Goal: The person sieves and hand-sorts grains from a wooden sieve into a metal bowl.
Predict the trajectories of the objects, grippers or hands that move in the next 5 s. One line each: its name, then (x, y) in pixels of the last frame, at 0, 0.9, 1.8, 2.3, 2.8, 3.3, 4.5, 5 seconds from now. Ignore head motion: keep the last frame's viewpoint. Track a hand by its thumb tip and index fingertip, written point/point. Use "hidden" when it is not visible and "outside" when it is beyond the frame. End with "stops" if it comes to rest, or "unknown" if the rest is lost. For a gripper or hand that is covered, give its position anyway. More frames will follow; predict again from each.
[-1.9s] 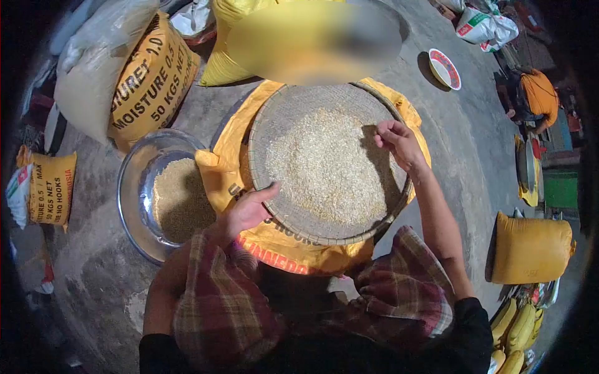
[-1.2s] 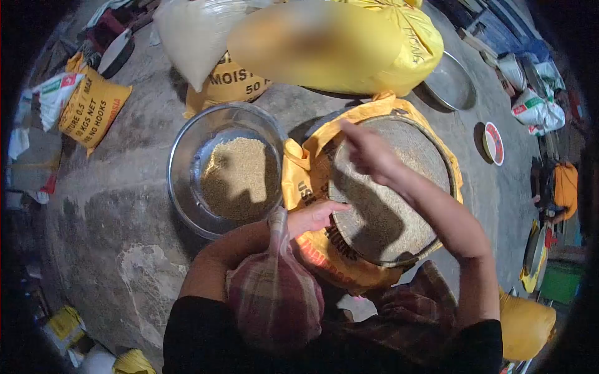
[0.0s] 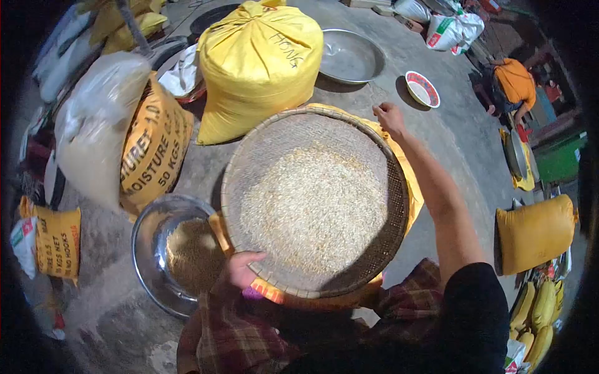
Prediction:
round woven wooden sieve: (314, 202) (290, 228) (256, 192) (291, 201) (327, 217) stops
wide shallow aluminium basin: (347, 56) (351, 58) (428, 119) (359, 230) hidden hidden hidden (323, 223)
left hand: (259, 251)/(269, 238) (233, 282)/(228, 272) (195, 289)/(209, 266) (236, 305)/(235, 280) (292, 267)/(300, 255) (292, 273)/(286, 297) (329, 275)/(336, 268) (330, 275)/(334, 270)
right hand: (373, 107)/(377, 114) (348, 80)/(343, 83) (461, 172)/(458, 174) (404, 235)/(399, 237) (413, 223)/(411, 224) (404, 224)/(406, 220) (357, 272)/(350, 267) (360, 273)/(351, 268)

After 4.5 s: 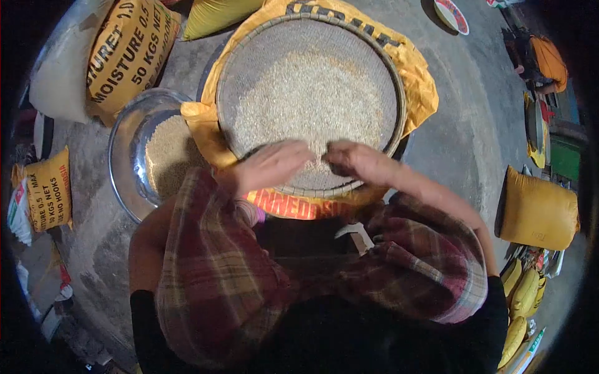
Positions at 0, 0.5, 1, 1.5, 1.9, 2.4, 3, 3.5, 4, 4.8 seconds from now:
left hand: (299, 164)/(309, 155) (301, 164)/(306, 157) (299, 128)/(301, 125) (293, 138)/(290, 135) (299, 145)/(298, 137) (285, 141)/(281, 143) (291, 151)/(288, 149) (301, 81)/(299, 80) (338, 58)/(332, 56) (167, 93)/(175, 102)
right hand: (337, 167)/(328, 159) (339, 169)/(328, 159) (357, 124)/(355, 121) (320, 127)/(321, 122) (319, 142)/(320, 139) (314, 152)/(320, 151) (333, 131)/(332, 134) (356, 61)/(362, 59) (362, 64)/(367, 66) (398, 87)/(403, 86)

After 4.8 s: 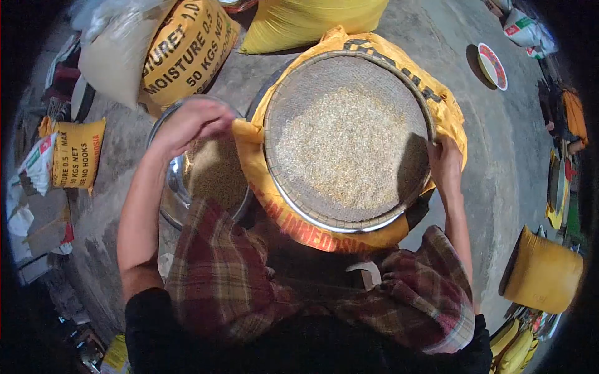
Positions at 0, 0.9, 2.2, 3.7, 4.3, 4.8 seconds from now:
round woven wooden sieve: (349, 140) (354, 143) (337, 158) (355, 151) (355, 149) (338, 141)
left hand: (225, 110)/(231, 120) (276, 159)/(263, 155) (270, 180)/(280, 181) (269, 207)/(284, 207) (257, 188)/(270, 188) (260, 198)/(270, 198)
right hand: (432, 144)/(437, 143) (434, 154)/(439, 161) (439, 144)/(440, 144) (441, 139)/(443, 141) (441, 136)/(443, 141) (431, 127)/(434, 130)

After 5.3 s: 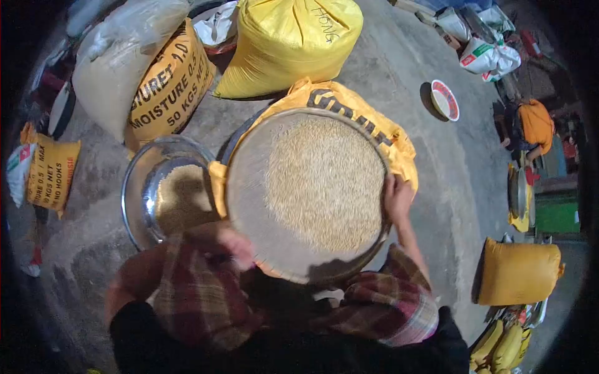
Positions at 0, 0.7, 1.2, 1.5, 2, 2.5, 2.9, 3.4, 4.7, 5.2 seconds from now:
round woven wooden sieve: (309, 195) (305, 196) (317, 184) (315, 182) (300, 197) (315, 180) (313, 197) (304, 179) (293, 186) (309, 186)
left hand: (251, 251)/(258, 254) (243, 241)/(250, 245) (246, 223)/(253, 225) (227, 232)/(237, 233) (251, 246)/(254, 253) (245, 234)/(252, 238) (243, 242)/(250, 241) (230, 239)/(240, 239) (233, 247)/(236, 239) (268, 226)/(276, 224)
right hand: (391, 175)/(394, 173) (386, 178)/(388, 181) (395, 165)/(396, 169) (396, 162)/(396, 167) (384, 175)/(386, 176) (394, 164)/(395, 166) (393, 176)/(396, 174) (388, 160)/(389, 163) (379, 165)/(382, 165) (375, 154)/(374, 156)

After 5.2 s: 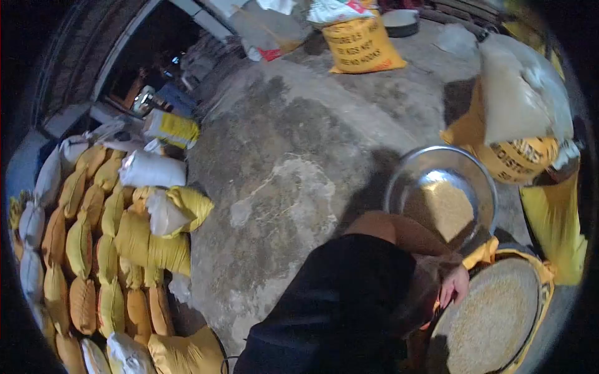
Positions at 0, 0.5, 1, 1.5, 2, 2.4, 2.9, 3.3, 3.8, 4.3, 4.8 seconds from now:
right hand: (512, 355)/(508, 355) (510, 343)/(504, 343) (506, 344)/(500, 343) (503, 344)/(496, 343) (500, 348)/(493, 347) (498, 349)/(490, 348) (496, 350)/(488, 349) stops

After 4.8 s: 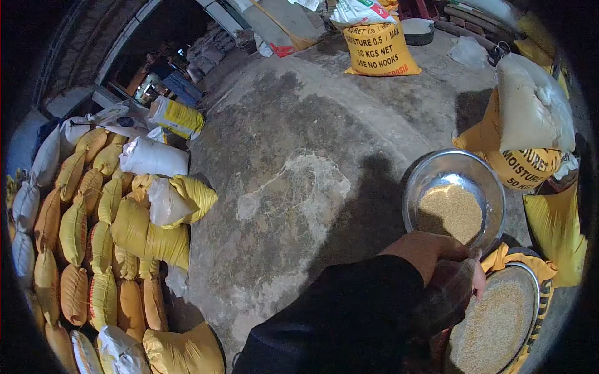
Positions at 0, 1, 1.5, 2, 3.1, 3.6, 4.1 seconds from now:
round woven wooden sieve: (490, 324) (490, 331) (489, 325) (505, 325) (491, 316) (495, 327) (503, 319)
right hand: (501, 348)/(492, 349) outside outside outside/(502, 373) (498, 373)/(496, 369) outside (504, 373)/(501, 371)

